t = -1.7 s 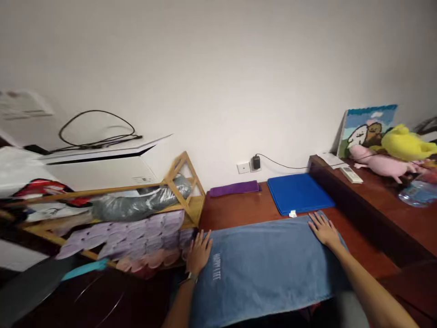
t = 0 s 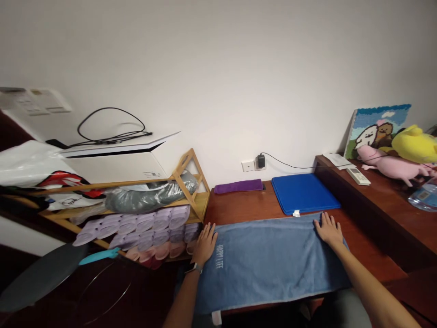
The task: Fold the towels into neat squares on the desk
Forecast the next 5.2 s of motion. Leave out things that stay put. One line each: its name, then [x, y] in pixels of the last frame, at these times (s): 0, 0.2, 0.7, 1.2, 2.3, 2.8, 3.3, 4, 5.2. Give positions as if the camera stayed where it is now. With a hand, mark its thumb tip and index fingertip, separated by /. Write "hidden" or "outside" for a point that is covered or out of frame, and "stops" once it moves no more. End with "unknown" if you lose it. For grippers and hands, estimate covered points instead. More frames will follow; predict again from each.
left hand: [215, 234]/[214, 224] [220, 233]/[219, 223] [218, 234]/[218, 225] [217, 234]/[217, 225] [213, 233]/[214, 225] [217, 234]/[216, 224] [213, 240]/[214, 229] [222, 263]/[222, 247] [215, 270]/[214, 255]
right hand: [316, 220]/[324, 214] [299, 221]/[298, 212] [301, 226]/[299, 216] [312, 220]/[311, 212] [318, 222]/[320, 214] [311, 222]/[313, 213] [314, 224]/[315, 214] [306, 248]/[303, 235] unknown

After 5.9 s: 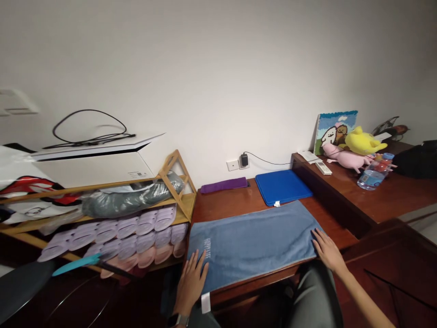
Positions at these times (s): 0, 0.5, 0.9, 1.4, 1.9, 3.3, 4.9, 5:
left hand: [206, 264]/[206, 251] [208, 264]/[208, 251] [204, 262]/[204, 250] [206, 267]/[207, 251] [205, 257]/[206, 245] [203, 231]/[204, 223] [324, 251]/[330, 248] [322, 251]/[327, 250]
right hand: [312, 241]/[310, 231] [295, 233]/[293, 223] [286, 231]/[283, 222] [270, 233]/[267, 223] [282, 228]/[280, 219] [298, 212]/[298, 205] [300, 199]/[297, 201] [300, 200]/[298, 201]

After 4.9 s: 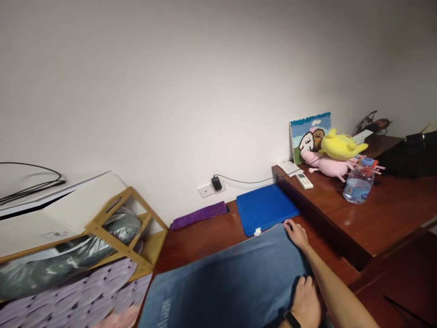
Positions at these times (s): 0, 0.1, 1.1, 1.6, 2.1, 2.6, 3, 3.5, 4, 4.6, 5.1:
light blue towel: [229, 287] [229, 288] outside outside outside outside outside outside outside outside outside
left hand: [322, 299]/[330, 293] [320, 300]/[326, 298] outside outside outside outside outside outside outside outside outside
right hand: [285, 225]/[284, 226] [286, 226]/[285, 226] [152, 289]/[149, 294] [159, 291]/[154, 292] [144, 290]/[144, 286] [127, 287]/[141, 279] [156, 277]/[175, 260] [188, 301]/[212, 276] [193, 301]/[217, 281] [201, 309]/[227, 290] [205, 297]/[225, 276]

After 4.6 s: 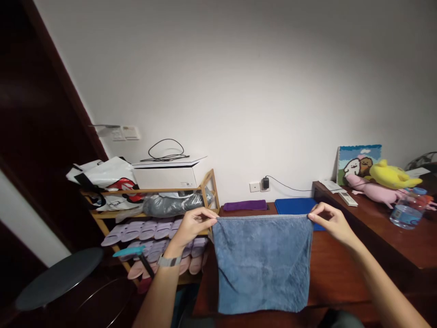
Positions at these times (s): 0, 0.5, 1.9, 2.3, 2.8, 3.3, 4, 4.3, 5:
light blue towel: [263, 262] [263, 242] [261, 271] [259, 269] [260, 268] [259, 267] stops
right hand: [311, 217]/[315, 221] [308, 216]/[309, 218] [277, 222]/[278, 225] [274, 224]/[273, 225] [265, 241]/[266, 233] [266, 233]/[265, 226] [274, 229]/[274, 226] [290, 275]/[290, 279] [295, 283]/[294, 286]

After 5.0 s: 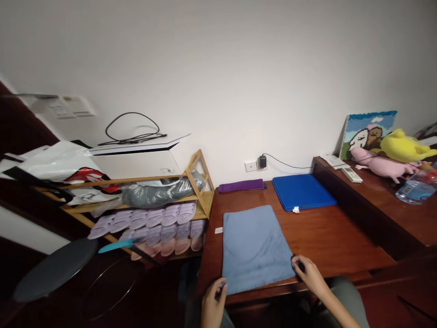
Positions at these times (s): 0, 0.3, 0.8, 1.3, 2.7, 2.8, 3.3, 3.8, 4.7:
left hand: [227, 285]/[226, 280] [227, 291]/[228, 284] [232, 256]/[236, 244] [233, 222]/[228, 213] [247, 223]/[245, 213] [255, 230]/[254, 218] [251, 238]/[251, 227] [243, 222]/[244, 214] [254, 237]/[253, 225]
right hand: [293, 261]/[292, 262] [296, 261]/[294, 263] [274, 237]/[270, 231] [261, 216]/[262, 207] [267, 221]/[266, 211] [265, 229]/[263, 217] [266, 237]/[266, 225] [270, 241]/[269, 229] [264, 220]/[264, 211]

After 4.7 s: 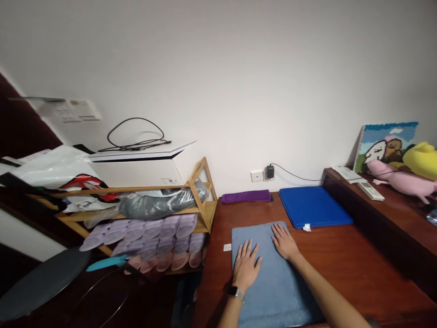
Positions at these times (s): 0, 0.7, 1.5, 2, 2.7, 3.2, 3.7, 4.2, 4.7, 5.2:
left hand: [261, 258]/[260, 243] [273, 282]/[273, 262] [251, 297]/[247, 274] [276, 301]/[275, 276] [277, 277]/[273, 257] [252, 270]/[251, 252] [249, 261]/[246, 247] [259, 278]/[260, 271] [241, 295]/[235, 278] [272, 257]/[270, 242]
right hand: [272, 237]/[272, 226] [281, 272]/[279, 254] [295, 287]/[294, 267] [281, 290]/[279, 269] [278, 273]/[277, 256] [287, 265]/[287, 250] [275, 263]/[276, 248] [284, 253]/[286, 240] [287, 258]/[287, 244] [286, 258]/[288, 244]

